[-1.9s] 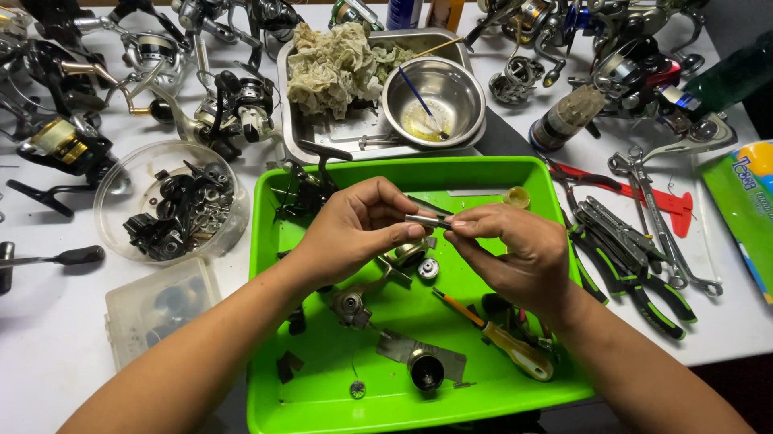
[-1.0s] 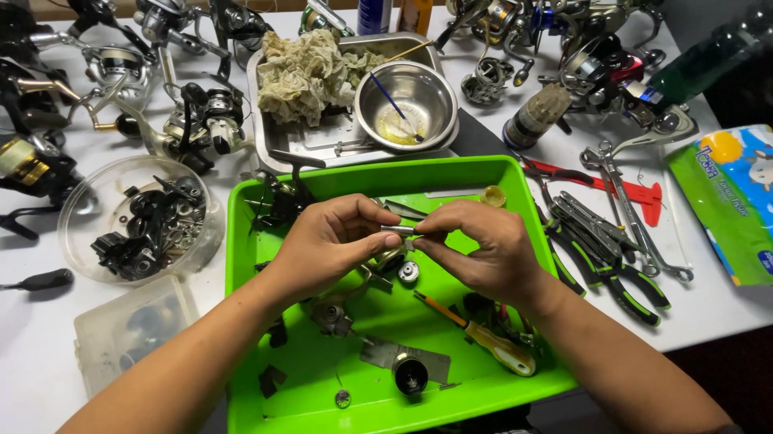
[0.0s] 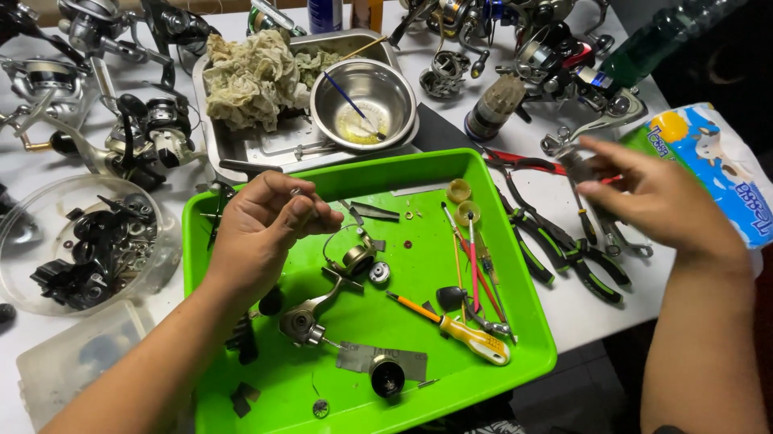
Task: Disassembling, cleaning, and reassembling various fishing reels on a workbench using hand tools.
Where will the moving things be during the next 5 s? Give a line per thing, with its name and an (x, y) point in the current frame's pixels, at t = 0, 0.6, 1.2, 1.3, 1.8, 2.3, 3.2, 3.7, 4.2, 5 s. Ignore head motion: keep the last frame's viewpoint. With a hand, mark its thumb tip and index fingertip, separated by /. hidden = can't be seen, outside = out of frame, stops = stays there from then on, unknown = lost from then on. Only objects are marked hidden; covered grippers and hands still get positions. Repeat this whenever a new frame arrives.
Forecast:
silver screwdriver bit holder: (297, 194) hidden hidden hidden (362, 232) (340, 228) (525, 193) (505, 199) (404, 248) (389, 263)
grey folding multitool: (587, 166) (466, 137) (448, 156) (448, 157) (443, 172) (453, 210) (542, 282) (526, 284) (461, 286) (431, 289)
reel rotor with wire bail: (356, 257) (356, 257) (356, 257) (356, 257) (356, 257) (356, 257) (353, 249) (351, 245) (319, 261) (319, 275)
left hand: (306, 206)/(311, 196) (353, 236)/(371, 218) (357, 238)/(370, 225) (358, 240)/(371, 227) (353, 240)/(366, 217) (346, 241)/(358, 197) (416, 205)/(416, 149) (356, 269)/(353, 222) (312, 288)/(330, 226) (335, 308)/(336, 256)
right hand: (586, 193)/(583, 140) (480, 132)/(490, 82) (438, 168)/(457, 109) (435, 173)/(456, 113) (417, 194)/(439, 130) (449, 248)/(451, 181) (518, 326)/(545, 233) (525, 326)/(513, 240) (475, 337)/(436, 260) (454, 328)/(418, 275)

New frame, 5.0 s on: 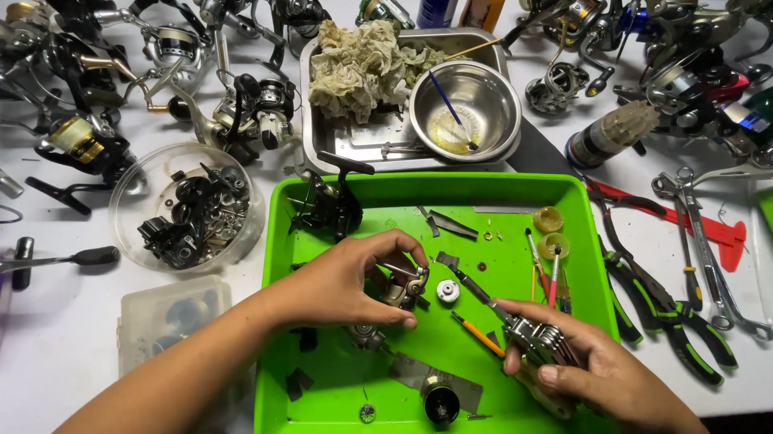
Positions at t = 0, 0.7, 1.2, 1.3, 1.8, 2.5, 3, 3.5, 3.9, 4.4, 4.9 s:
silver screwdriver bit holder: (471, 285) (454, 298) (448, 305) (447, 304) (443, 305) (443, 313) stops
grey folding multitool: (536, 338) (527, 350) (533, 355) (533, 355) (523, 350) (522, 353) stops
reel rotor with wire bail: (401, 283) (398, 281) (410, 272) (411, 270) (413, 258) (409, 266) stops
left hand: (413, 322)/(421, 268) (413, 280)/(414, 285) (413, 285)/(427, 283) (414, 285)/(427, 283) (417, 292)/(428, 285) (418, 307)/(433, 286) stops
right hand: (536, 373)/(499, 303) (525, 382)/(488, 313) (529, 359)/(486, 322) (527, 359)/(485, 322) (522, 363)/(480, 324) (503, 375)/(470, 328) (497, 377)/(466, 329) stops

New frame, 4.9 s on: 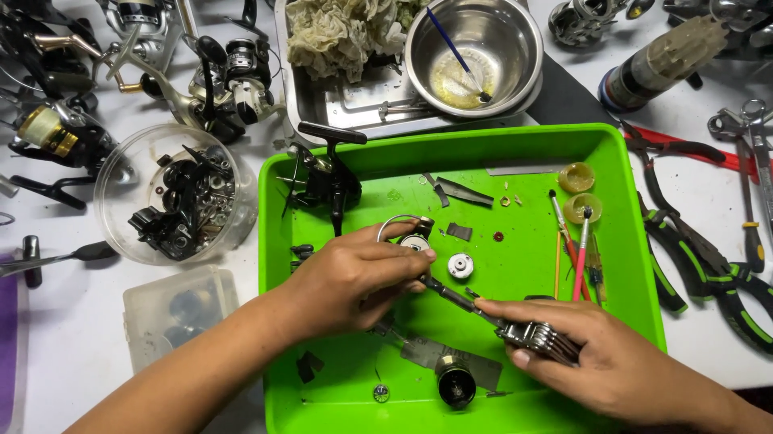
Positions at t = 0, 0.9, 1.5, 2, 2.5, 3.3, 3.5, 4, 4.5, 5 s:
silver screwdriver bit holder: (449, 293) (455, 284) (450, 289) (449, 296) (447, 301) (450, 297) (451, 296) (448, 295) (489, 274) (658, 157)
grey folding multitool: (535, 339) (540, 341) (541, 342) (541, 344) (539, 344) (536, 346) (534, 348) (529, 351) (575, 340) (707, 235)
reel rotor with wire bail: (411, 245) (416, 242) (419, 234) (414, 235) (408, 239) (406, 240) (406, 240) (404, 240) (402, 223) (385, 225)
left hand: (421, 287)/(434, 265) (416, 276)/(430, 259) (419, 276)/(444, 257) (418, 285)/(428, 275) (426, 296)/(422, 278) (432, 292)/(418, 275) (430, 291)/(415, 275) (429, 289)/(415, 275) (417, 272)/(413, 261) (391, 228)/(390, 239)
right hand: (511, 362)/(477, 308) (517, 362)/(482, 301) (513, 362)/(475, 304) (515, 365)/(474, 311) (510, 367)/(469, 311) (508, 364)/(467, 304) (506, 363)/(464, 303) (511, 366)/(469, 297) (549, 370)/(527, 282) (667, 260)/(720, 188)

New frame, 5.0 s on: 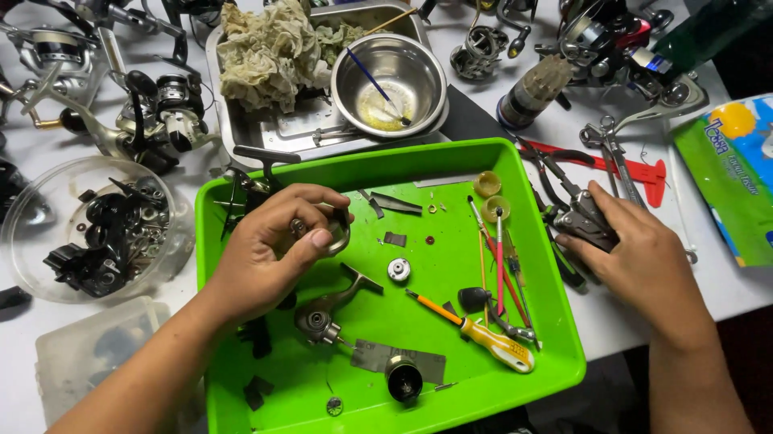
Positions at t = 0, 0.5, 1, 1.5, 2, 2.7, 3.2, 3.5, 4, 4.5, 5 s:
silver screwdriver bit holder: (546, 163) (535, 166) (536, 155) (531, 151) (528, 151) (364, 235) (349, 245) (347, 248) (351, 243) (353, 241) (366, 245)
grey folding multitool: (587, 219) (578, 222) hidden hidden hidden (562, 235) stops
reel rotor with wire bail: (321, 231) (321, 243) (298, 232) (310, 236) (331, 243) (341, 247) (333, 246) (333, 248) (335, 227) stops
left hand: (327, 233)/(328, 245) (339, 245)/(326, 207) (310, 218)/(296, 185) (333, 236)/(334, 193) (346, 246)/(359, 232) (348, 251)/(364, 237) (352, 256)/(363, 243) (349, 257)/(363, 244) (345, 252)/(361, 242) (343, 248)/(358, 241) (339, 248)/(356, 250)
right hand: (566, 245)/(592, 183) (567, 244)/(583, 188) (549, 177)/(548, 162) (539, 166)/(543, 161) (523, 166)/(522, 150) (368, 245)/(357, 223) (366, 257)/(353, 238) (370, 259)/(353, 242) (368, 256)/(353, 239) (368, 252)/(352, 233) (488, 215)/(497, 150)

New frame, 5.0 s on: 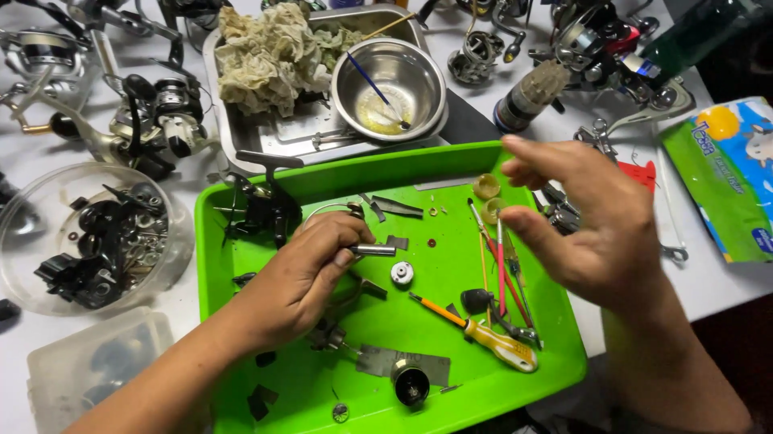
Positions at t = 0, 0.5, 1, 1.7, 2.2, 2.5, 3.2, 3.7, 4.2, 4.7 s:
silver screwdriver bit holder: (373, 250) (370, 246) (368, 246) (367, 243) (365, 240) (363, 238) (366, 229) (356, 216) (334, 204) (361, 221)
grey folding multitool: (560, 210) (560, 210) (560, 210) (605, 227) (637, 178) (628, 195) stops
reel rotor with wire bail: (339, 231) (345, 226) (347, 227) (351, 226) (350, 225) (350, 225) (347, 225) (336, 217) (318, 207) (329, 211)
green-black long-nose pliers: (613, 262) (613, 262) (613, 262) (613, 262) (613, 262) (613, 262) (636, 256) (485, 210) (415, 221) (412, 187)
left hand: (347, 253)/(362, 255) (345, 251)/(361, 252) (342, 250)/(360, 251) (343, 248)/(364, 245) (340, 246)/(362, 245) (340, 243)/(362, 242) (341, 236)/(367, 228) (327, 226)/(354, 219) (309, 217)/(339, 207) (336, 234)/(351, 229)
right hand: (498, 218)/(505, 154) (730, 219)/(737, 190) (725, 229)/(751, 190) (586, 249)/(600, 202) (622, 203)/(652, 169) (617, 285)/(632, 243) (638, 283)/(655, 257) (446, 270)/(470, 165) (380, 267)/(392, 204) (372, 227)/(391, 177)

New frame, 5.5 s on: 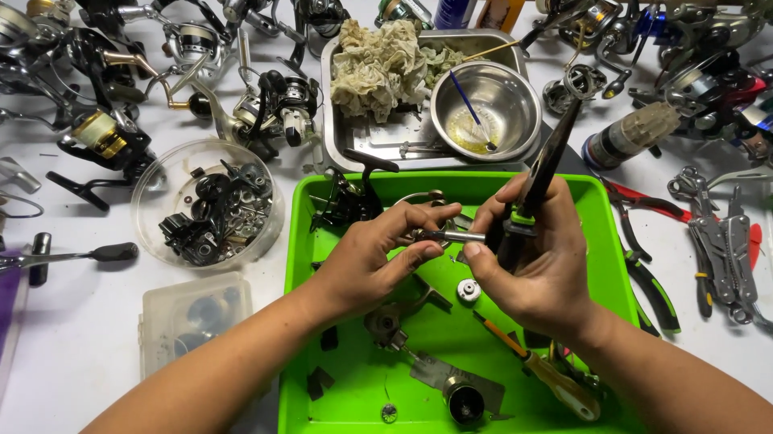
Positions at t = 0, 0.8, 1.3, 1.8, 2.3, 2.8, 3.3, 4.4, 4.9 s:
silver screwdriver bit holder: (460, 236) (457, 234) (458, 236) (452, 233) (449, 231) (470, 237) (476, 244) (468, 252) (467, 253)
reel rotor with wire bail: (423, 223) (419, 210) (417, 211) (416, 209) (417, 208) (422, 223) stops
green-black long-nose pliers: (522, 219) (515, 220) (512, 224) (508, 218) (519, 212) (526, 217) (534, 222) (522, 240) (517, 240)
left hand: (439, 251)/(435, 239) (435, 247)/(441, 229) (436, 247)/(447, 227) (431, 241)/(440, 230) (428, 236)/(433, 231) (442, 257)/(434, 241) (442, 255)/(436, 246) stops
right hand: (471, 242)/(502, 205) (466, 243)/(496, 203) (465, 244)/(493, 206) (463, 242)/(491, 196) (469, 243)/(496, 192) (478, 243)/(504, 199) (486, 248)/(510, 203) (479, 262)/(501, 216) (476, 262)/(496, 219)

